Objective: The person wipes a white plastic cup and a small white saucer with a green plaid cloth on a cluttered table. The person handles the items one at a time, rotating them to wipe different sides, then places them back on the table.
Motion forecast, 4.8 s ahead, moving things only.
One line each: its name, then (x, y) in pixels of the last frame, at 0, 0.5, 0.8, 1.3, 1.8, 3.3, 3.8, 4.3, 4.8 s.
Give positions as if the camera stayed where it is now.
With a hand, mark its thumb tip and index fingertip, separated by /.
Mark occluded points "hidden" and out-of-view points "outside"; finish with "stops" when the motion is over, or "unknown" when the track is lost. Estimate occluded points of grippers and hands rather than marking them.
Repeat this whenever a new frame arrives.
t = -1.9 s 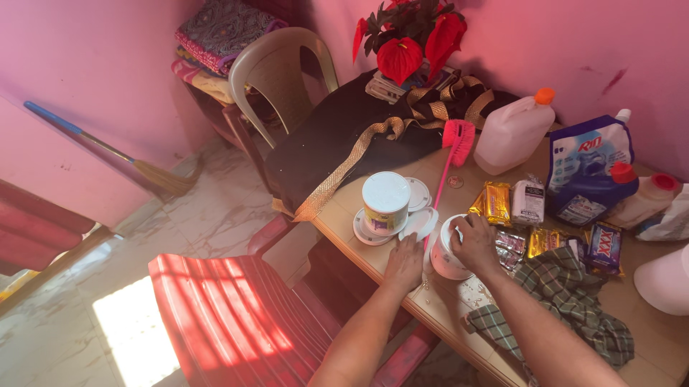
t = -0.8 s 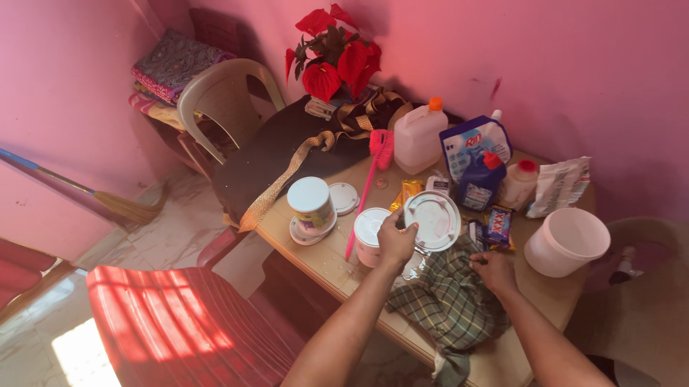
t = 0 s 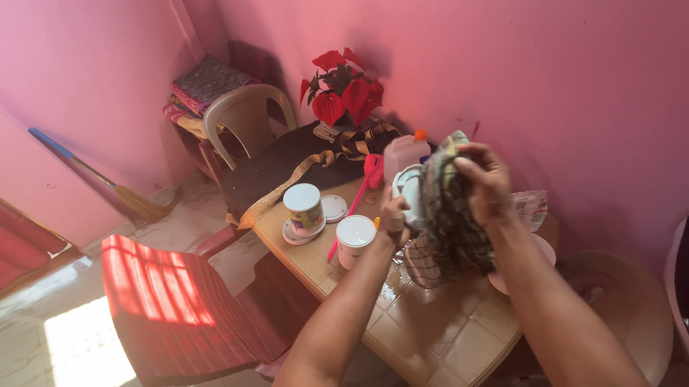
small white saucer: (410, 193) (399, 177) (393, 172) (412, 185) (397, 169) (389, 159) (393, 149) (395, 170) (395, 171)
green plaid cloth: (450, 215) (414, 244) (397, 223) (415, 244) (378, 228) (373, 244) (354, 226) (408, 237) (389, 224)
left hand: (407, 200)/(412, 179) (384, 167)/(405, 163) (377, 155)/(402, 163) (394, 149)/(420, 153) (388, 144)/(418, 149) (366, 139)/(390, 122) (353, 129)/(390, 120) (372, 137)/(405, 134) (384, 148)/(404, 133)
right hand: (456, 165)/(452, 153) (401, 184)/(405, 162) (401, 200)/(394, 173) (442, 180)/(430, 163) (406, 165)/(406, 152) (392, 177)/(391, 172) (373, 187)/(366, 151) (437, 175)/(428, 157) (411, 181)/(410, 163)

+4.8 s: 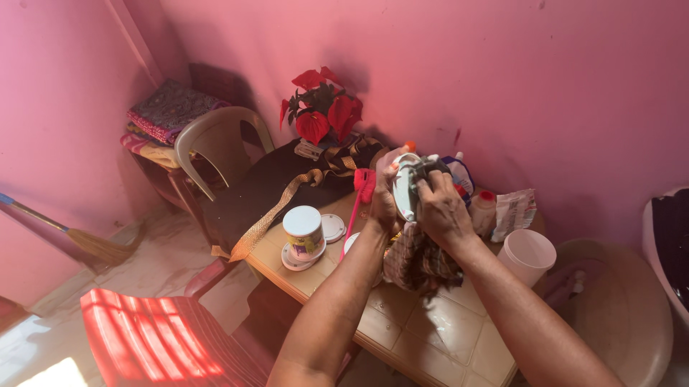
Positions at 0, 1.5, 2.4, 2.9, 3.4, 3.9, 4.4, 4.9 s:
small white saucer: (406, 186) (410, 179) (396, 179) (407, 197) (411, 207) (411, 206) (406, 188) (406, 187)
green plaid cloth: (423, 242) (434, 257) (418, 261) (450, 244) (436, 257) (435, 254) (422, 257) (410, 277)
left hand: (394, 164)/(409, 148) (394, 169)/(403, 142) (372, 165)/(386, 142) (381, 172)/(404, 157) (399, 176)/(421, 162) (405, 178)/(425, 163) (389, 172)/(398, 151) (388, 173)/(402, 154)
right hand: (423, 194)/(419, 176) (434, 211)/(422, 179) (422, 227)/(417, 214) (473, 180)/(474, 160) (431, 194)/(419, 172) (429, 191)/(422, 172) (417, 206)/(410, 189) (408, 224)/(397, 195)

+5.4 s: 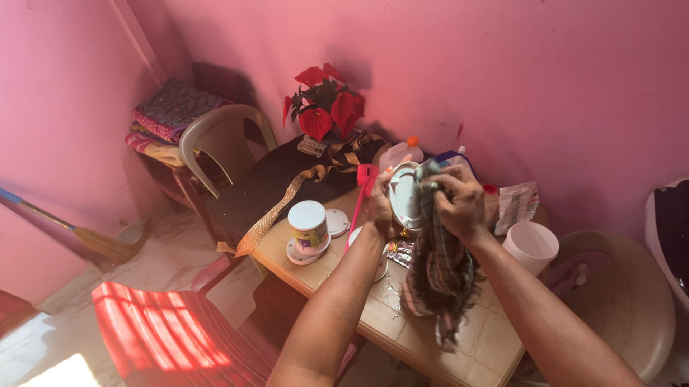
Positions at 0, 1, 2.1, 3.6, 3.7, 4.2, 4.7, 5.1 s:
small white saucer: (406, 195) (405, 185) (401, 173) (420, 173) (425, 176) (422, 174) (434, 169) (419, 179)
green plaid cloth: (439, 258) (441, 255) (414, 253) (440, 245) (441, 249) (417, 243) (439, 260) (436, 261)
left hand: (389, 169)/(412, 155) (380, 164)/(401, 146) (399, 163)/(389, 156) (410, 164)/(429, 151) (412, 166)/(430, 151) (390, 160)/(405, 145) (409, 163)/(423, 147) (394, 161)/(407, 147)
right hand: (437, 192)/(427, 179) (448, 199)/(441, 184) (417, 207)/(418, 178) (428, 162)/(444, 134) (429, 157)/(453, 128) (408, 206)/(408, 180) (423, 194)/(423, 172) (426, 229)/(414, 213)

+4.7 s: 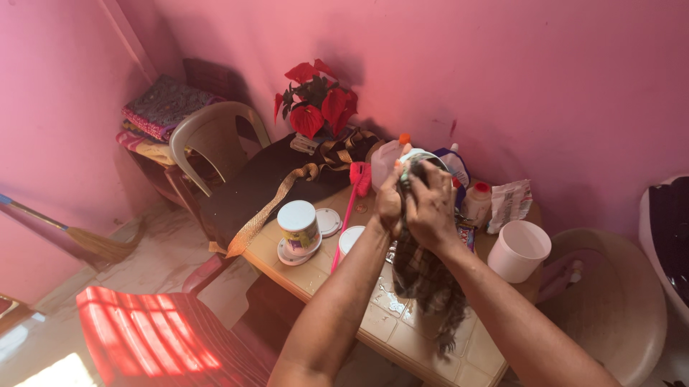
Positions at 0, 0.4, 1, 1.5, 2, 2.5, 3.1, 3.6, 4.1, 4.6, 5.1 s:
small white saucer: (422, 170) (406, 180) (423, 184) (409, 190) (411, 173) (407, 173) (428, 201) (434, 205) (429, 186) (429, 200) (419, 194)
green plaid cloth: (426, 263) (423, 264) (431, 261) (430, 260) (419, 270) (443, 250) (432, 261) (430, 263) (419, 267) (442, 260) (442, 256)
left hand: (396, 164)/(411, 147) (380, 162)/(394, 147) (396, 166)/(414, 157) (416, 184)/(410, 161) (415, 175)/(413, 162) (412, 183)/(412, 175) (433, 211)/(436, 188) (436, 216)/(441, 191) (422, 184)/(426, 169) (429, 199)/(429, 188) (423, 203)/(425, 196)
right hand: (409, 196)/(409, 173) (414, 232)/(401, 215) (425, 210)/(413, 194) (423, 194)/(421, 166) (421, 200)/(425, 191) (447, 168)/(439, 150) (434, 155)/(430, 151) (445, 159)/(435, 163) (470, 173)/(446, 182) (486, 164)/(469, 168) (417, 187)/(428, 186)

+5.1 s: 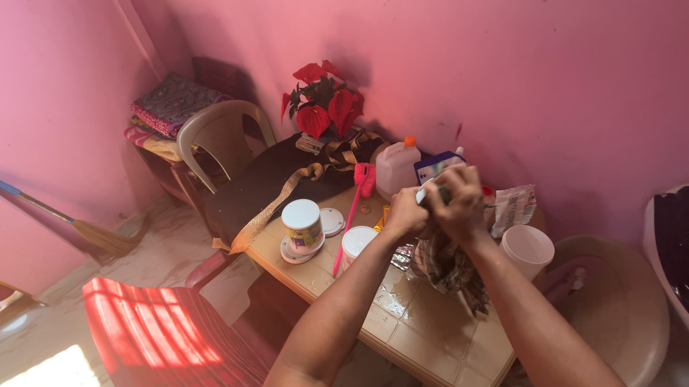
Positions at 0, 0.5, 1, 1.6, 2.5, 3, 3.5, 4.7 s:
small white saucer: (426, 195) (421, 194) (425, 195) (430, 197) (421, 184) (424, 184) (393, 179) (391, 188)
green plaid cloth: (448, 256) (443, 263) (441, 258) (438, 259) (433, 270) (426, 285) (462, 235) (431, 231)
left hand: (430, 204)/(432, 196) (431, 207)/(434, 197) (432, 211)/(425, 202) (430, 205)/(429, 193) (393, 170)/(396, 161) (411, 178)/(418, 174) (374, 171)/(385, 164) (369, 173)/(418, 170)
right hand: (424, 187)/(435, 186) (420, 192)/(431, 187) (414, 191)/(424, 187) (450, 172)/(451, 183) (448, 181)/(443, 179) (449, 196)/(441, 196) (484, 162)/(500, 139) (410, 219)/(403, 192)

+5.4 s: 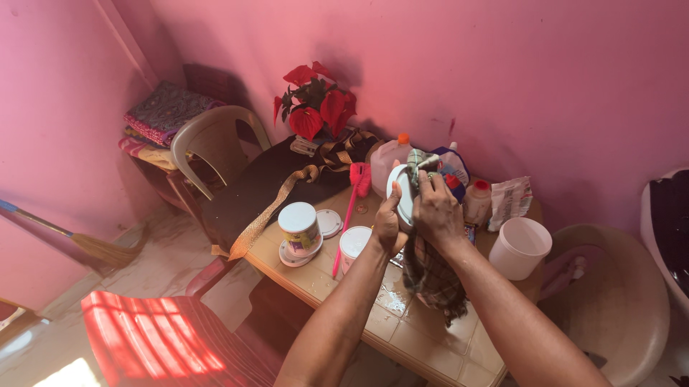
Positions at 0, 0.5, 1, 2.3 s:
small white saucer: (402, 195) (390, 187) (414, 190) (404, 209)
green plaid cloth: (433, 253) (414, 276) (401, 263) (425, 261)
left hand: (394, 186)/(401, 168) (370, 183)/(383, 165) (370, 183)/(394, 164) (379, 189)/(402, 177)
right hand: (422, 196)/(424, 172) (395, 224)/(399, 222) (393, 205)/(391, 189) (425, 240)/(418, 227)

